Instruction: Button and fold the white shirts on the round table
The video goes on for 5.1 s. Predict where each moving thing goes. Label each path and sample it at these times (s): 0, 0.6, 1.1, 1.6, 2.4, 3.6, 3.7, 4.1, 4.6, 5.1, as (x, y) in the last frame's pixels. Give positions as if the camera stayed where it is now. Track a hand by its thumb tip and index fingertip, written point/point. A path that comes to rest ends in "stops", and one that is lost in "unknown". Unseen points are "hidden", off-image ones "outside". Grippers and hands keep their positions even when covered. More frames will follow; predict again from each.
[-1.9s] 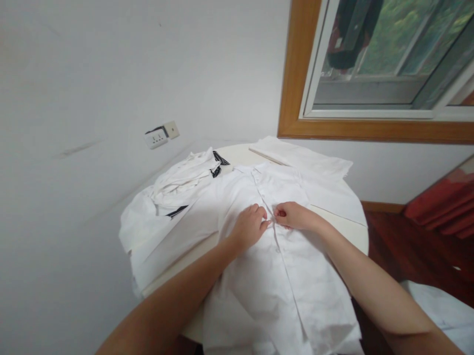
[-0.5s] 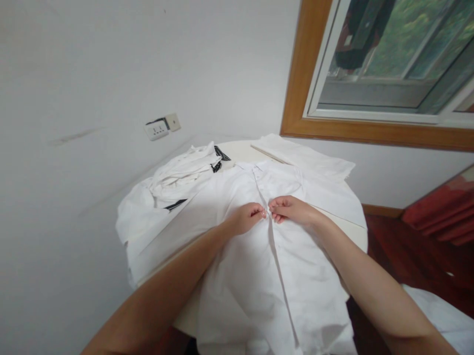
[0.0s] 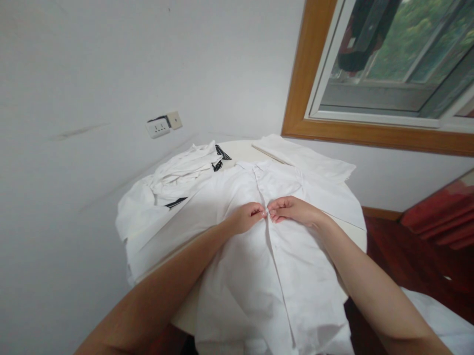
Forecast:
white button-up shirt: (270, 244) (270, 244) (270, 245) (270, 244) (268, 244) (268, 243) (268, 242) (268, 240) (263, 229) (262, 220)
left hand: (265, 214)/(264, 218) (264, 213)/(264, 217) (264, 214)/(264, 218) (262, 212)/(263, 219) (262, 208)/(260, 215) (260, 209)/(259, 214) (260, 209)/(259, 214) (260, 206)/(260, 207) (260, 211)/(259, 198) (248, 198)/(251, 200)
right hand: (270, 215)/(268, 214) (269, 216)/(269, 214) (269, 216)/(269, 213) (265, 217)/(268, 215) (265, 215)/(265, 214) (264, 209)/(267, 215) (265, 206)/(268, 214) (266, 200)/(268, 211) (269, 217)/(265, 203) (270, 202)/(265, 197)

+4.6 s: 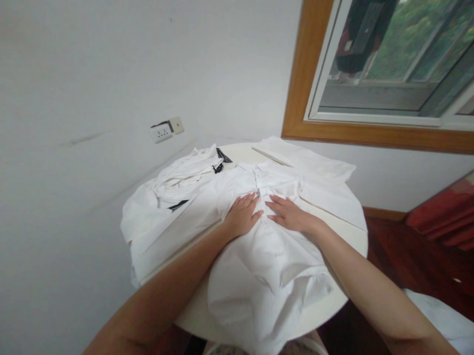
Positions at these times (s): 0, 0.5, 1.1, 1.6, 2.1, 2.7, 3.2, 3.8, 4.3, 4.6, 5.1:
left hand: (260, 212)/(260, 199) (248, 199)/(252, 201) (251, 212)/(257, 210) (267, 216)/(268, 214) (264, 216)/(266, 215) (268, 216)/(266, 216) (267, 213)/(262, 220) stops
right hand: (270, 218)/(265, 204) (270, 204)/(266, 198) (266, 220)/(268, 218) (272, 216)/(275, 216) (268, 221)/(272, 216) (276, 211)/(278, 213) (275, 213)/(277, 215) (273, 214)/(272, 214) (274, 214)/(270, 216) (274, 214)/(267, 215) (267, 214)/(265, 213)

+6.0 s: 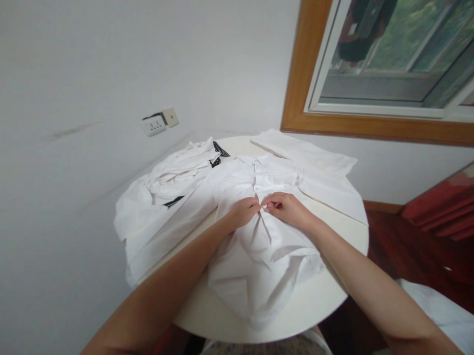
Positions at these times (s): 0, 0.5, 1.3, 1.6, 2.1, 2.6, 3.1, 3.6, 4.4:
right hand: (267, 209)/(261, 208) (268, 210)/(263, 208) (266, 210)/(266, 208) (266, 210)/(267, 209) stops

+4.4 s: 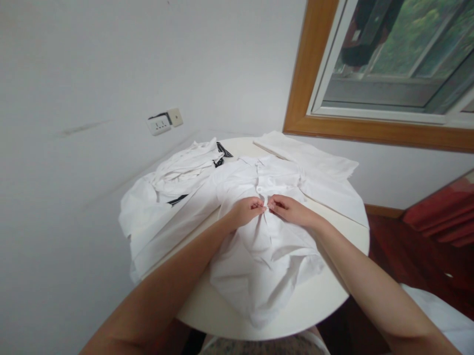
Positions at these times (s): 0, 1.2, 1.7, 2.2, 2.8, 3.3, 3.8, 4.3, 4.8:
white button-up shirt: (265, 222) (262, 215) (262, 202) (262, 201) (262, 204) stops
left hand: (266, 209)/(263, 212) (258, 203)/(259, 197) (255, 199)/(260, 192) (251, 193)/(252, 195) (255, 241)/(249, 232) (251, 226)/(247, 222) (222, 217)/(224, 215) (229, 213)/(223, 214) (221, 225)/(222, 220)
right hand: (270, 207)/(271, 211) (270, 210)/(263, 200) (272, 198)/(264, 192) (274, 194)/(277, 197) (285, 211)/(295, 223) (289, 215)/(289, 218) (319, 188)/(321, 193) (296, 213)/(300, 206) (331, 207)/(320, 204)

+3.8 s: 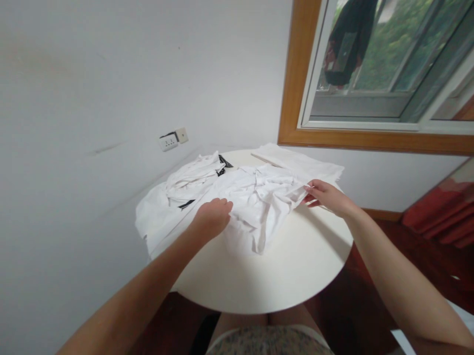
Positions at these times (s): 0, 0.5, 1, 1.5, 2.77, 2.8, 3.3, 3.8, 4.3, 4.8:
white button-up shirt: (259, 201) (260, 205) (261, 204) (262, 205) (266, 216) (266, 217) (270, 225) (269, 231) (266, 228) (270, 237)
left hand: (225, 215)/(227, 214) (231, 211)/(226, 213) (225, 220)/(225, 217) (213, 220)/(221, 210) (272, 237)/(270, 229) (274, 245)/(272, 234) (270, 282)/(263, 275) (258, 285)/(270, 279) (252, 200)/(248, 191) (260, 205)/(249, 193)
right hand: (304, 187)/(306, 191) (287, 209)/(291, 204) (317, 203)/(308, 202) (320, 205)/(311, 199) (317, 234)/(308, 235) (317, 233)/(310, 236) (319, 231)/(317, 234) (292, 216)/(281, 217) (271, 199)/(271, 191) (271, 199)/(275, 198)

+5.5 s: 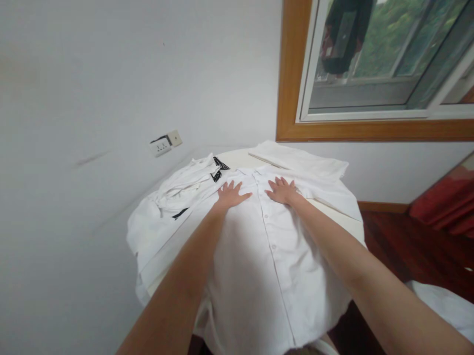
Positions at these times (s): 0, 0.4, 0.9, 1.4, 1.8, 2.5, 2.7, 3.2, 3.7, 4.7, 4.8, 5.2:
left hand: (251, 194)/(240, 183) (251, 192)/(241, 181) (250, 187)/(251, 181) (254, 189)/(252, 182) (252, 190)/(255, 185) (254, 192)/(253, 184) (249, 187)/(250, 180) (254, 188)/(254, 181) (250, 194)/(252, 186) stops

